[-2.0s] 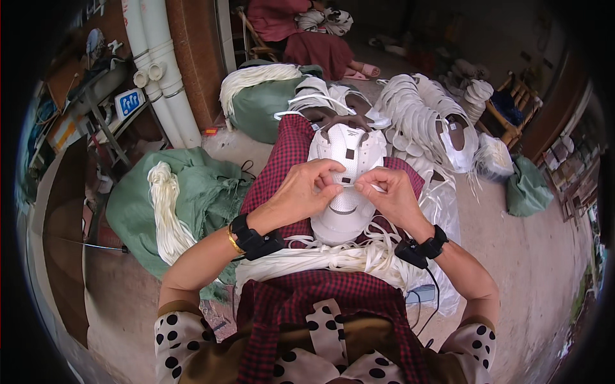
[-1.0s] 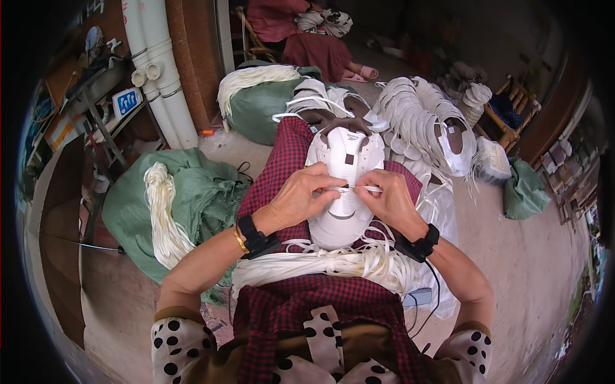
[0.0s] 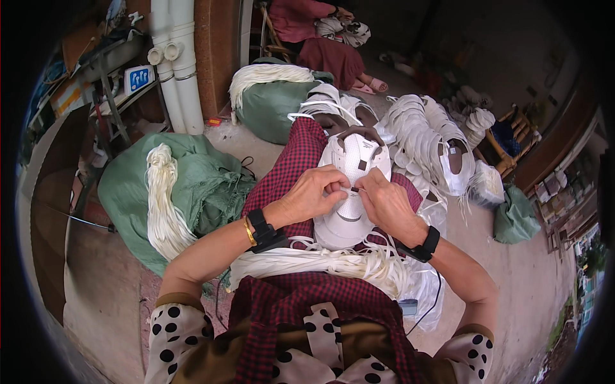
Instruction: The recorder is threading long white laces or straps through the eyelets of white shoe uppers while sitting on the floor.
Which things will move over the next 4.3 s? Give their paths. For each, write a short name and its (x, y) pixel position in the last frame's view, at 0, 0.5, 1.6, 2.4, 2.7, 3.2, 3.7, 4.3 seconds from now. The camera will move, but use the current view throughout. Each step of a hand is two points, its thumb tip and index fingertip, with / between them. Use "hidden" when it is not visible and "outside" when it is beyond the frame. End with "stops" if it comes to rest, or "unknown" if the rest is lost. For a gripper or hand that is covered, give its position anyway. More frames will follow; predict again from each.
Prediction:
white shoe upper with brown collar: (350, 192) (349, 191) (347, 176) (344, 178) (344, 177) (342, 177) (347, 182) (350, 186)
long white shoelace: (350, 190) (335, 183) (353, 189) (353, 191) (354, 190) (352, 189) (357, 193) (357, 192)
left hand: (344, 196)/(345, 186) (229, 159)/(228, 158) (260, 211)/(262, 214) (234, 211)/(241, 207) (235, 214)/(239, 209) (236, 216)/(240, 210) (233, 217)/(233, 214) (335, 147)/(332, 140)
right hand: (363, 194)/(363, 188) (367, 204)/(365, 189) (351, 203)/(349, 192) (350, 204)/(348, 194) (350, 203)/(347, 194) (348, 204)/(346, 194) (354, 208)/(352, 198) (375, 156)/(381, 144)

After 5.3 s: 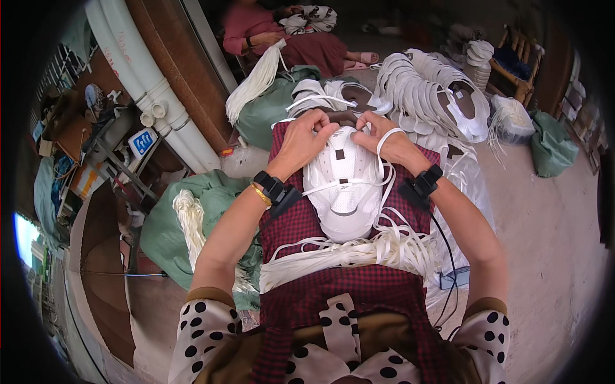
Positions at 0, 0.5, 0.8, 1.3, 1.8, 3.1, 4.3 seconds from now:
long white shoelace: (354, 181) (364, 177) (350, 180) (349, 179) (338, 183) (348, 180) (347, 181)
left hand: (335, 128)/(324, 127) (320, 160)/(308, 156) (320, 195)/(312, 183) (290, 187)/(289, 183) (157, 198)/(156, 194) (318, 179)/(326, 172) (330, 182)/(334, 176)
right hand: (352, 138)/(361, 128) (464, 169)/(458, 171) (446, 174)/(447, 167) (405, 189)/(407, 186) (540, 203)/(538, 201) (376, 179)/(371, 173) (369, 183)/(362, 173)

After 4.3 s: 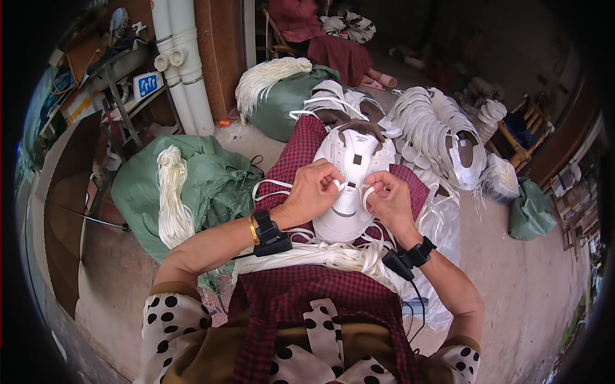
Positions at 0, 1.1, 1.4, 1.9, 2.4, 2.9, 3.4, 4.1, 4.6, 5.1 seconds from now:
long white shoelace: (350, 186) (354, 185) (353, 188) (356, 186) (357, 186) (361, 187) stops
left hand: (334, 183)/(340, 178) (333, 176)/(331, 174) (338, 175)/(338, 173) (348, 174)/(344, 173) (358, 161)/(358, 167) (354, 169)/(358, 169) (353, 173)/(358, 171) (354, 172)/(359, 170) (362, 190)/(366, 188) (372, 146)/(376, 145)
right hand: (369, 195)/(365, 184) (377, 193)/(372, 187) (370, 182)/(377, 181) (372, 189)/(378, 179) (376, 189)/(377, 179) (374, 185)/(379, 173) (377, 182)/(377, 172) (379, 184)/(382, 176) (381, 138)/(379, 130) (387, 142)/(384, 137)

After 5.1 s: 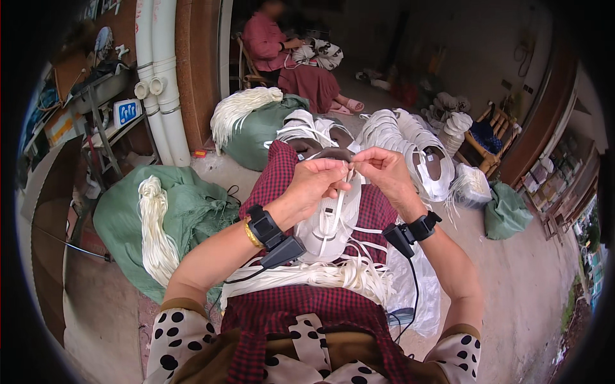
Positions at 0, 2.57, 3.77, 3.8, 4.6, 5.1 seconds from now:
long white shoelace: (337, 207) hidden (319, 158) (319, 158) (328, 201) (326, 205)
right hand: (357, 165)/(354, 161) (358, 192)/(359, 168) (326, 162)/(333, 170) (325, 162)/(334, 170) (320, 165)/(326, 173) (320, 166)/(327, 173)

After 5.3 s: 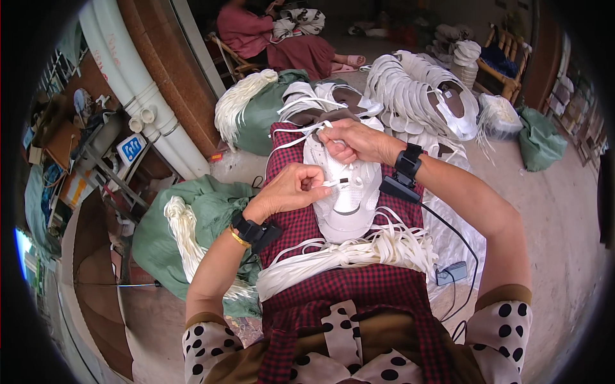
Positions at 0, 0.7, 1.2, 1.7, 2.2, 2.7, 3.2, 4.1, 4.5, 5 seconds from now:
white shoe upper with brown collar: (344, 182) (346, 177) (347, 178) (350, 198) (347, 175) stops
long white shoelace: (342, 178) (345, 135) (345, 153) (285, 160) (332, 169) (349, 168) (343, 174) (345, 171) (331, 179) (342, 174)
left hand: (327, 194)/(312, 190) (348, 240)/(359, 211) (338, 182)/(331, 179) (342, 186)/(334, 182) (287, 218)/(294, 234) (200, 169)/(205, 165) (329, 185)/(323, 146) (208, 172)/(208, 168) (95, 201)/(94, 193) (194, 159)/(194, 148)
right hand: (323, 137)/(335, 143) (313, 87)/(318, 92) (343, 100)/(345, 108) (289, 146)/(298, 169) (425, 63)/(419, 70) (467, 135)/(462, 138) (366, 178)/(363, 153) (473, 156)/(472, 154) (566, 177)/(566, 180) (457, 141)/(454, 135)

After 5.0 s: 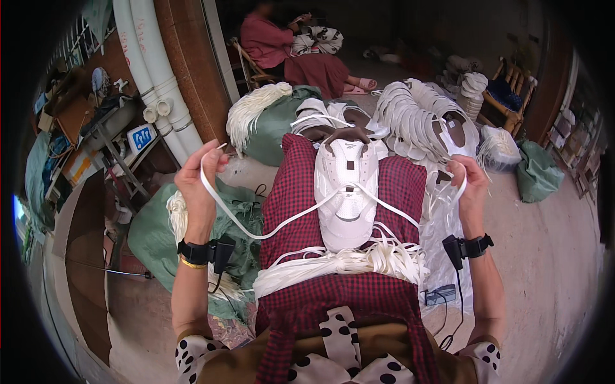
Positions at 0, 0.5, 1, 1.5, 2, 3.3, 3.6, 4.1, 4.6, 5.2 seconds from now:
left hand: (213, 154)/(214, 144) (327, 179)/(328, 174) (328, 184)/(327, 176) (330, 182)/(333, 176) (323, 183)/(330, 174) (354, 167)/(352, 166) (359, 180)/(356, 178) (244, 156)/(239, 159) (248, 157)/(244, 150) (334, 202)/(332, 197)
right hand: (455, 166)/(452, 161) (370, 180)/(373, 180) (363, 183)/(366, 178) (362, 183)/(363, 172) (367, 182)/(358, 172) (357, 148)/(352, 159) (352, 159)/(342, 158) (385, 145)/(379, 157) (442, 168)/(440, 164) (373, 181)/(362, 174)

